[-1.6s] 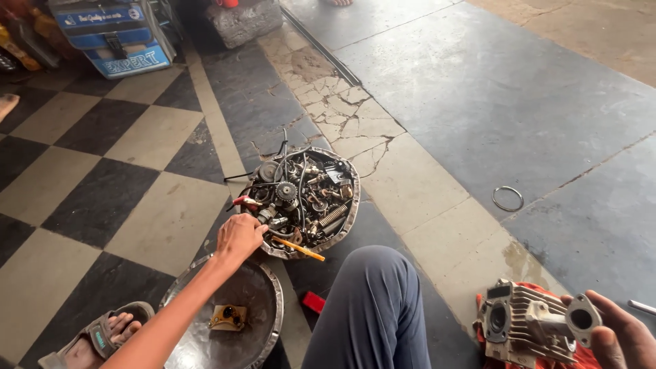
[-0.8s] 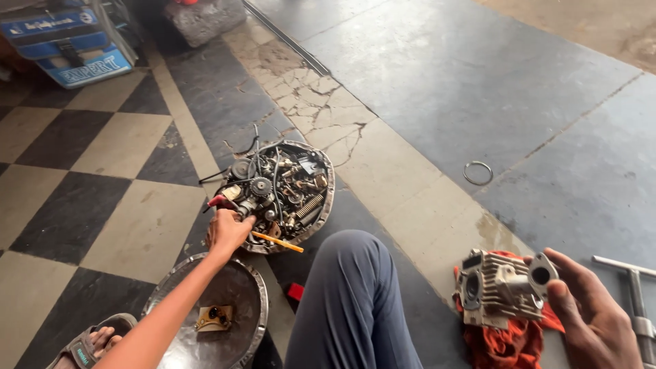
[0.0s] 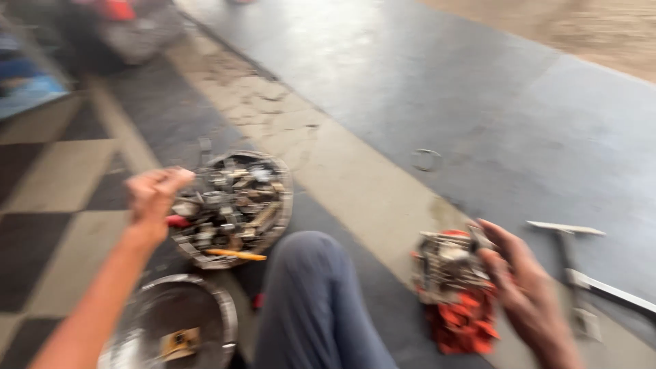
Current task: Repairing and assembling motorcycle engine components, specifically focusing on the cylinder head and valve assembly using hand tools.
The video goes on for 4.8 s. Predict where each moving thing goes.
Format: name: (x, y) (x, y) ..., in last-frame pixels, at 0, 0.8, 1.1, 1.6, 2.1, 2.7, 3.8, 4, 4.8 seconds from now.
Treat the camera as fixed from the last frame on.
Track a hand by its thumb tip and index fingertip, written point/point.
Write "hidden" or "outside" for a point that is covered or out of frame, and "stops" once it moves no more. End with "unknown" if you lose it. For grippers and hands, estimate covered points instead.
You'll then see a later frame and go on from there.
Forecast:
finned cylinder head with intake pipe: (451, 263) (465, 258) (458, 240) (469, 243) (470, 247) (468, 250) (463, 252) (462, 249) (454, 243)
long steel bolt: hidden hidden hidden hidden (508, 269) (509, 268) (501, 267) (504, 266) (487, 263)
left hand: (184, 178)/(183, 178) (553, 269)/(563, 230) (541, 206)/(535, 203) (558, 225)/(511, 222) (550, 225)/(507, 229) (552, 230)/(515, 235) (543, 233)/(512, 228) (539, 231)/(509, 227) (461, 198)/(447, 158)
right hand: (488, 251)/(486, 226) (576, 223)/(537, 218) (528, 301)/(519, 293) (502, 274)/(508, 260) (511, 272)/(509, 265) (526, 261)/(498, 278) (512, 267)/(490, 278) (510, 267)/(498, 276) (496, 262)/(480, 275)

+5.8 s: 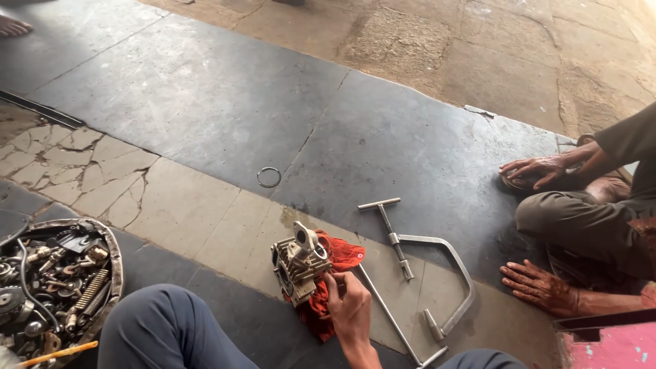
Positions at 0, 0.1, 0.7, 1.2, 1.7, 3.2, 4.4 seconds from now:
finned cylinder head with intake pipe: (300, 266) (300, 266) (300, 266) (300, 266) (320, 246) (309, 262) (306, 264)
shallow steel bowl: hidden (24, 324) (271, 178) (315, 174) stops
long steel bolt: (333, 278) (333, 278) (333, 277) (337, 278) (357, 300) (346, 221) (347, 242)
short steel rocker shaft: hidden hidden hidden hidden (357, 291) (344, 209) hidden
left hand: (154, 193)/(161, 174) (153, 189)/(160, 173) (235, 181)/(234, 186) (287, 252)/(288, 231) (338, 236)/(318, 221) (343, 214)/(339, 212) (327, 204)/(319, 202)
right hand: (327, 276)/(332, 277) (328, 280)/(336, 276) (335, 277)/(335, 276) (342, 273)/(332, 286) (365, 307)/(356, 317) (343, 231)/(342, 234) (340, 248)/(344, 246)

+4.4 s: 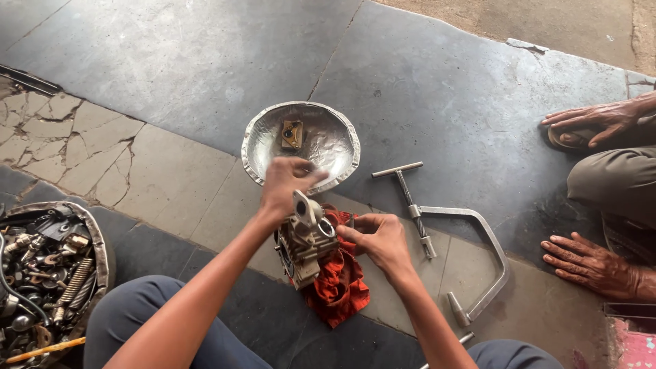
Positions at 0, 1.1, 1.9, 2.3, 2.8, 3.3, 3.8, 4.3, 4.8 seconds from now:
finned cylinder head with intake pipe: (305, 246) (317, 233) (321, 238) (327, 234) stops
long steel bolt: (352, 221) (332, 260) hidden hidden hidden hidden hidden hidden (342, 255)
left hand: (328, 179)/(320, 176) (344, 232)/(324, 210) (338, 204)/(323, 196) (343, 207)/(327, 201) (345, 205)/(327, 202) (345, 206)/(328, 200) (346, 206)/(329, 199) (346, 208)/(329, 200) (344, 211)/(326, 203)
right hand: (342, 229)/(348, 225) (336, 260)/(338, 247) (346, 250)/(339, 261) (349, 249)/(340, 265) (351, 242)/(344, 263) (352, 237)/(340, 252) (349, 239)/(342, 251) (339, 251)/(341, 255) (342, 256)/(345, 258)

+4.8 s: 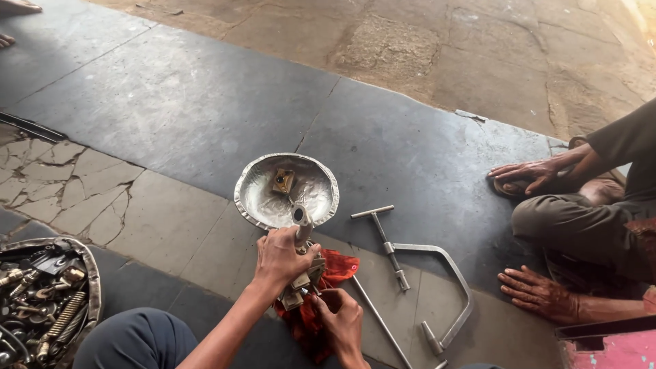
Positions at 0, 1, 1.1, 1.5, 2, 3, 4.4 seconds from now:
finned cylinder head with intake pipe: (301, 273) (300, 272) (302, 273) (288, 281) (296, 287) (290, 274) (265, 278)
long steel bolt: (316, 292) (332, 305) (338, 304) (363, 284) hidden hidden hidden
short steel rocker shaft: hidden (326, 295) (332, 293) (368, 276) (303, 207) hidden hidden
left hand: (317, 249)/(301, 242) (311, 239)/(298, 228) (313, 241)/(298, 231) (291, 275)/(288, 257) (299, 283)/(291, 263) (289, 184)/(278, 191) (228, 217)/(244, 224)
right hand: (316, 292)/(318, 295) (342, 315)/(340, 330) (346, 315)/(339, 330) (358, 287)/(345, 284) (306, 206)/(316, 210) (317, 219)/(319, 210) (340, 208)/(349, 189)

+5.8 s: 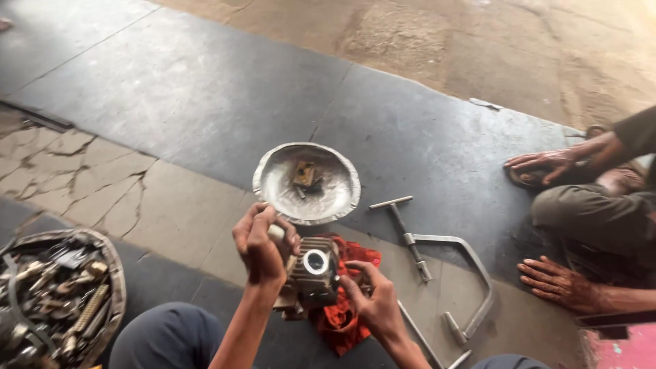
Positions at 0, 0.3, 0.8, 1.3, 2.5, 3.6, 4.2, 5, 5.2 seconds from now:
finned cylinder head with intake pipe: (311, 275) (309, 278) (306, 283) (311, 287) (324, 291) (332, 282) (318, 271) (315, 272) (319, 269)
red rag: (343, 307) (343, 307) (343, 307) (343, 307) (343, 307) (343, 307) (349, 349) (359, 361) (356, 348)
small green gasket: hidden hidden hidden hidden (355, 324) (407, 179) stops
dark metal rocker arm: hidden (336, 286) (331, 196) (312, 193) stops
left hand: (268, 208)/(277, 215) (276, 211)/(283, 223) (282, 215)/(289, 226) (268, 216)/(275, 226) (269, 224)/(279, 230) (309, 232)/(309, 233) (282, 216)/(286, 240) (295, 226)/(299, 249) (300, 226)/(307, 241)
right hand: (343, 279)/(342, 268) (337, 292)/(338, 277) (337, 188)/(340, 187) (367, 292)/(368, 277) (363, 309)/(360, 302) (354, 280)/(343, 268) (379, 344)/(377, 336) (385, 321)/(369, 314) (377, 324)/(370, 315)

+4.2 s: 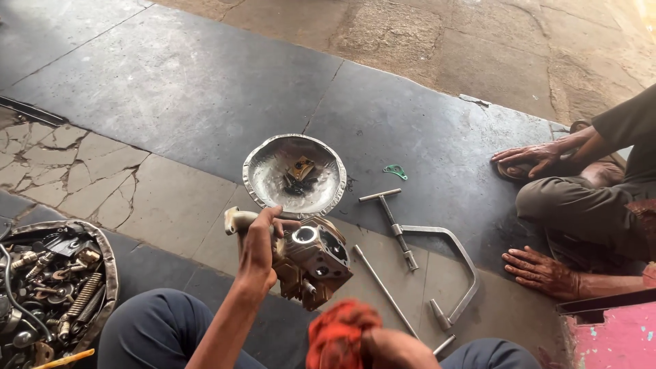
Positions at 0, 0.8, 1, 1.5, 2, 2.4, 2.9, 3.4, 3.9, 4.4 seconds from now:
finned cylinder head with intake pipe: (311, 261) (307, 263) (312, 261) (322, 255) (339, 254) (337, 248) (312, 244) (325, 248) (326, 251) (356, 271)
red rag: (341, 335) (350, 347) (348, 335) (351, 335) (342, 346) (347, 340) stops
C-shaped valve spring compressor: (437, 252) (437, 252) (437, 252) (437, 252) (437, 252) (437, 252) (437, 252) (444, 253) (467, 265) (521, 241)
left hand: (275, 208)/(279, 231) (288, 218)/(292, 240) (293, 219)/(300, 233) (310, 215)/(316, 227) (355, 221)/(342, 230) (358, 201)/(349, 212) (299, 206)/(300, 208) (322, 215)/(326, 212) (337, 219)/(307, 231) (372, 236)/(341, 251)
right hand: (371, 333)/(369, 325) (377, 310)/(361, 304) (369, 313)/(362, 305) (375, 312)/(363, 296) (367, 313)/(360, 309) (376, 303)/(369, 294) (414, 339)/(408, 330) (398, 241)/(416, 217) (434, 228)/(442, 237) (559, 200)/(529, 223)

